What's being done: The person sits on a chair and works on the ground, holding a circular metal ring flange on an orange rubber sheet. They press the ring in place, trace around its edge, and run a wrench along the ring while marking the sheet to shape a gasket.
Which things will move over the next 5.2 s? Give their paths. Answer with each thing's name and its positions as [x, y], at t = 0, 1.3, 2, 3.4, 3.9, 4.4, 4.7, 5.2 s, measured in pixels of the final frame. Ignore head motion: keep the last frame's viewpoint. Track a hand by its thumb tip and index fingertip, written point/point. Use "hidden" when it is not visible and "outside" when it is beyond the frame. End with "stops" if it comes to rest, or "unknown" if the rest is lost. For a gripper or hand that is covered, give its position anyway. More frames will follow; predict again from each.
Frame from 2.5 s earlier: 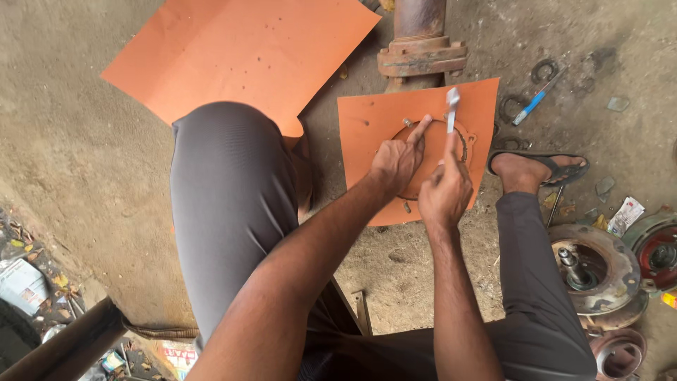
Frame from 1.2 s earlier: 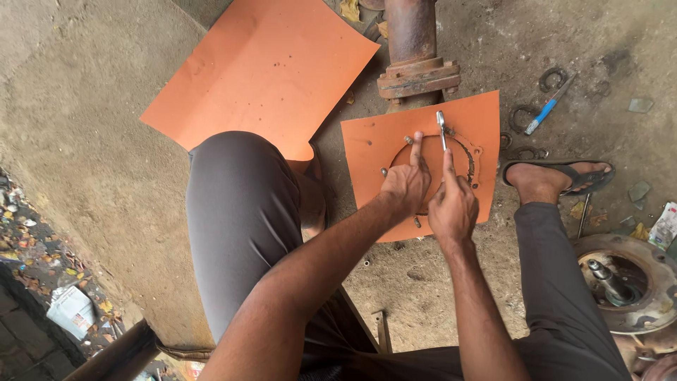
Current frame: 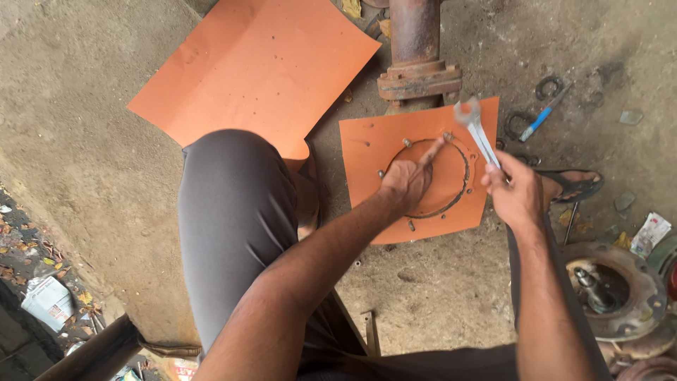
silver open-end wrench: [482, 142] [480, 145] [463, 156] [446, 144] [438, 143] [437, 143] [450, 131] [452, 130]
left hand: [412, 175]/[426, 153] [410, 181]/[415, 166] [409, 184]/[415, 172] [402, 179]/[402, 169] [397, 185]/[395, 170] [400, 179]/[399, 160] [404, 167]/[397, 158] [400, 179]/[398, 167]
right hand: [488, 166]/[489, 149] [482, 176]/[484, 158] [467, 181]/[468, 168] [450, 188]/[455, 151] [445, 186]/[449, 151] [443, 182]/[448, 148] [450, 181]/[454, 146] [450, 179]/[454, 144]

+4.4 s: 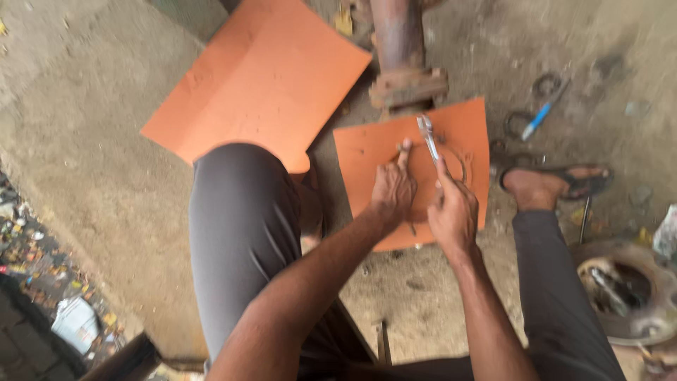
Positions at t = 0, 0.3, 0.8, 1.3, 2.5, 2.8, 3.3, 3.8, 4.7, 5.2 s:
silver open-end wrench: [432, 147] [442, 134] [445, 133] [431, 142] [419, 148] [420, 147] [418, 153] [419, 144] [413, 152] [413, 148]
left hand: [400, 185]/[399, 167] [404, 173]/[396, 165] [401, 185]/[398, 174] [399, 189]/[395, 178] [393, 194]/[392, 171] [394, 194]/[393, 177] [388, 195]/[385, 185] [388, 194]/[387, 180] [382, 195]/[382, 180] [379, 195]/[379, 184]
right hand: [441, 185]/[443, 151] [447, 183]/[446, 149] [447, 182]/[448, 147] [439, 185]/[438, 152] [442, 183]/[432, 153] [440, 183]/[432, 151] [427, 183]/[427, 155] [430, 184]/[427, 152] [429, 196]/[427, 159] [430, 193]/[426, 157]

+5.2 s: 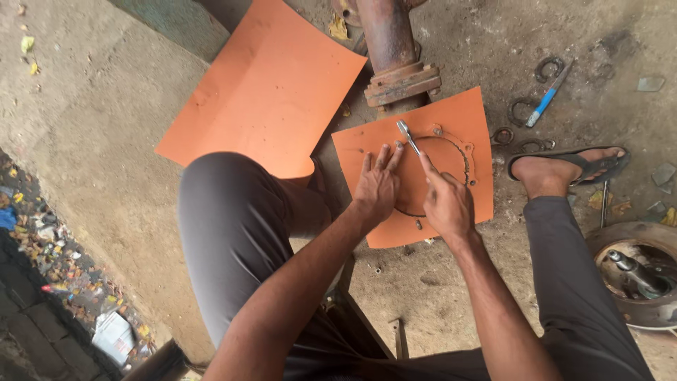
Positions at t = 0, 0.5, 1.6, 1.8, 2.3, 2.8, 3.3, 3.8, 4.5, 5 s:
silver open-end wrench: [413, 144] [416, 147] [426, 135] [424, 134] [421, 135] [429, 134] [441, 140] [421, 149] [403, 147] [406, 145]
left hand: [385, 194]/[384, 183] [384, 194]/[387, 179] [385, 194]/[387, 183] [388, 194]/[388, 180] [390, 191]/[389, 180] [397, 190]/[398, 173] [398, 190]/[399, 177] [398, 191]/[399, 175] [406, 192]/[397, 181] [399, 191]/[396, 182]
right hand: [433, 188]/[426, 152] [433, 186]/[428, 152] [437, 176]/[434, 146] [439, 181]/[431, 148] [437, 182]/[429, 150] [445, 176]/[439, 147] [449, 166]/[450, 138] [431, 174]/[428, 146] [414, 184]/[412, 154] [418, 181]/[415, 151]

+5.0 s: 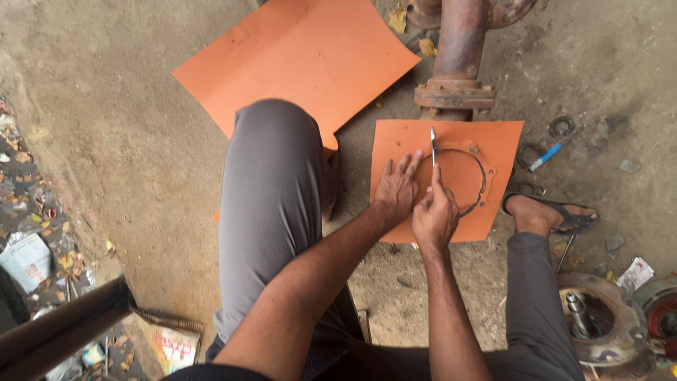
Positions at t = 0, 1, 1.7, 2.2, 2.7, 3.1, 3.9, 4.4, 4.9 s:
silver open-end wrench: [434, 155] [435, 150] [432, 157] [430, 152] [431, 160] [430, 161] [436, 152] [451, 158] [444, 152]
right hand: [433, 191]/[440, 163] [449, 189]/[444, 154] [449, 201]/[442, 164] [443, 196]/[440, 160] [445, 201]/[440, 167] [443, 204]/[440, 171] [445, 191]/[447, 159] [469, 185]/[461, 156] [471, 189]/[460, 164]

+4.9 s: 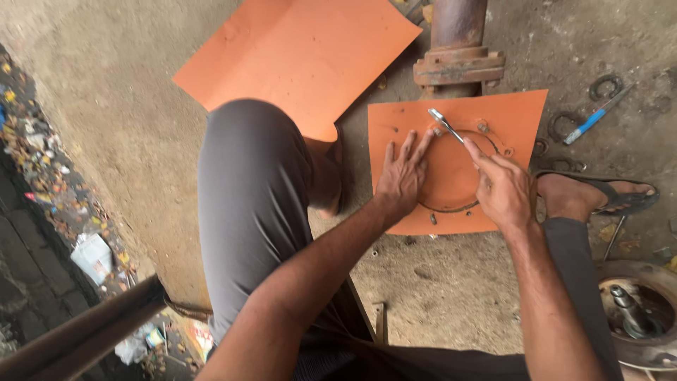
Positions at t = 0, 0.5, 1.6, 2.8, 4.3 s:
silver open-end wrench: [453, 131] [461, 135] [441, 139] [446, 137] [451, 129]
left hand: [413, 180]/[415, 161] [412, 181]/[416, 159] [412, 182]/[412, 165] [432, 182]/[424, 170] [434, 176]/[425, 169]
right hand: [487, 171]/[472, 143] [487, 173]/[476, 140] [461, 184]/[455, 149] [470, 188]/[458, 151] [470, 171]/[458, 140]

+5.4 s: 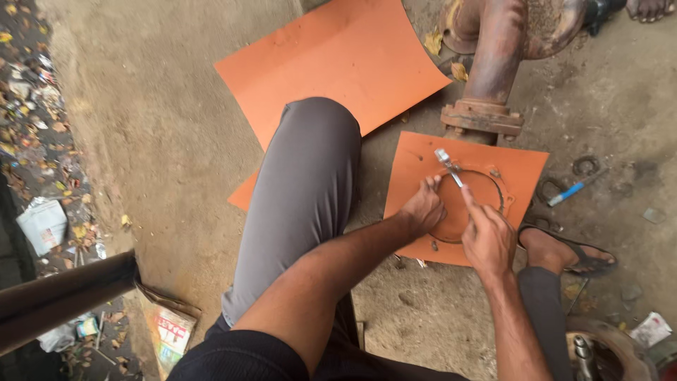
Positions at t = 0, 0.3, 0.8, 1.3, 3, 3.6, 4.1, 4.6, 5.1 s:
silver open-end wrench: [456, 177] [460, 170] [465, 172] [457, 177] hidden [477, 240] [458, 227] [446, 186] [443, 185]
left hand: [431, 213]/[424, 206] [433, 209]/[426, 201] [436, 214]/[430, 204] [430, 217]/[428, 205] [440, 198]/[453, 180] [413, 207]/[417, 198] [396, 214]/[423, 191] [402, 210]/[425, 181] [402, 209]/[424, 180]

